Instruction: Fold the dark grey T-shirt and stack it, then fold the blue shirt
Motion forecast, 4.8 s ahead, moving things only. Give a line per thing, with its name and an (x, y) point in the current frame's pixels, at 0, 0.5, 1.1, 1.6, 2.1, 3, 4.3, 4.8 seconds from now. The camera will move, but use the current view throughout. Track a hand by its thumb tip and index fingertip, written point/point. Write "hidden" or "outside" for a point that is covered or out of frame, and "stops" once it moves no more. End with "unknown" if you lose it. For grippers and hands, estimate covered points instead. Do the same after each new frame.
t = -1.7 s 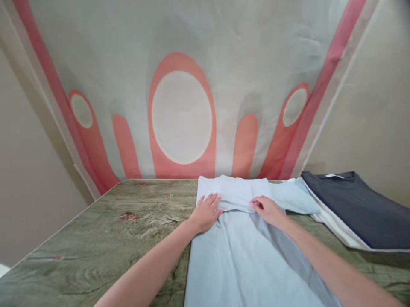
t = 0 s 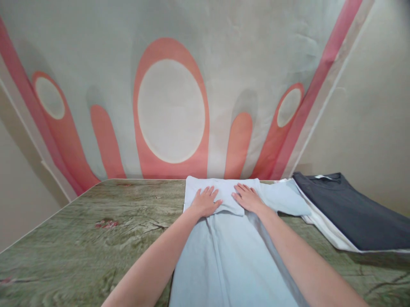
light blue T-shirt: (227, 235) (232, 237) (233, 240) (232, 241) (233, 238) (229, 238) (231, 244) (230, 243)
left hand: (222, 201)/(219, 190) (227, 203)/(221, 192) (214, 211)/(216, 204) (210, 216)/(213, 213) (215, 202)/(217, 202) unknown
right hand: (235, 194)/(236, 187) (290, 193)/(295, 188) (265, 197)/(263, 194) (249, 213)/(243, 213) (248, 195)/(245, 193) (231, 190)/(231, 188) (220, 221)/(210, 220) (211, 215)/(210, 218)

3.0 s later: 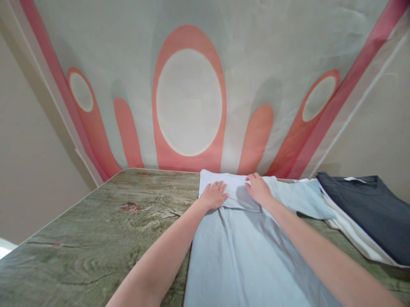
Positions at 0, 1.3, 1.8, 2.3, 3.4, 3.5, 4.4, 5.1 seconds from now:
right hand: (246, 185)/(246, 183) (235, 214)/(225, 213) (226, 208)/(224, 210) (227, 206)/(228, 208) (234, 245)/(226, 229) (254, 216)/(248, 208) (300, 181)/(301, 175) (236, 184)/(234, 179)

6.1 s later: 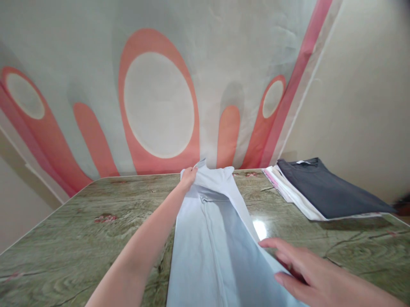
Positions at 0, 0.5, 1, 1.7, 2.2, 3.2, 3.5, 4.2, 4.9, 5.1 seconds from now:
light blue T-shirt: (217, 223) (212, 225) (213, 230) (221, 227) (222, 230) (220, 229) (222, 231) (223, 232) (222, 235) (222, 237)
left hand: (197, 169)/(198, 173) (188, 181)/(188, 182) (220, 205)/(221, 196) (232, 193)/(232, 184) (237, 210)/(237, 199) outside/(238, 286) outside outside outside outside
right hand: (278, 276)/(260, 252) outside/(231, 303) outside (294, 275)/(280, 254) (295, 272)/(282, 261) (289, 303)/(279, 297) (262, 279)/(258, 277) (249, 259)/(242, 259) (250, 263)/(243, 263) (248, 286)/(240, 279)

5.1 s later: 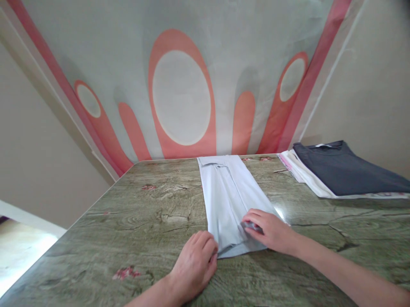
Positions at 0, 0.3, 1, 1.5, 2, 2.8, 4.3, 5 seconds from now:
left hand: (213, 255)/(217, 256) (214, 254)/(218, 254) (214, 259)/(219, 259) (223, 265)/(225, 254) (221, 257)/(219, 257) (247, 249)/(241, 244) (227, 165)/(223, 161) (207, 163)/(203, 159)
right hand: (249, 228)/(244, 225) (241, 232)/(237, 222) (249, 236)/(243, 236) (248, 232)/(243, 232) (265, 198)/(262, 197) (255, 217)/(252, 213) (254, 231)/(241, 229) (254, 230)/(250, 232)

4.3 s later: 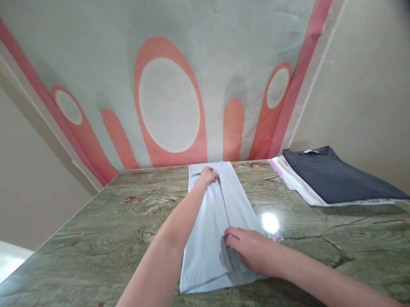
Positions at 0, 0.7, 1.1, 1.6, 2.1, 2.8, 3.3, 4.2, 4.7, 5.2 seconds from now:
left hand: (218, 174)/(214, 169) (197, 172)/(193, 168) (195, 172)/(194, 168) (189, 170)/(189, 166) (187, 169)/(186, 165) (184, 172)/(185, 169) (201, 169)/(202, 163) (226, 238)/(222, 218) (231, 278)/(226, 261) (227, 274)/(224, 275)
right hand: (245, 251)/(231, 249) (245, 250)/(241, 252) (246, 246)/(243, 249) (242, 246)/(239, 249) (241, 242)/(237, 245) (239, 244)/(238, 247) (235, 213)/(226, 206) (232, 213)/(229, 210) (235, 236)/(226, 241) (236, 249)/(228, 253)

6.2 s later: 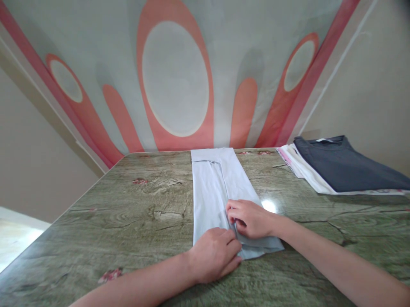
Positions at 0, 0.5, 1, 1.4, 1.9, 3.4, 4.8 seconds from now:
left hand: (240, 259)/(238, 252) (241, 252)/(239, 248) (245, 255)/(240, 249) (246, 257)/(241, 251) (240, 226)/(238, 214) (250, 222)/(257, 210) (196, 157)/(198, 153)
right hand: (241, 223)/(234, 225) (240, 206)/(237, 207) (235, 210)/(230, 206) (235, 198)/(232, 183) (239, 192)/(236, 180) (241, 170)/(239, 162) (209, 170)/(209, 170)

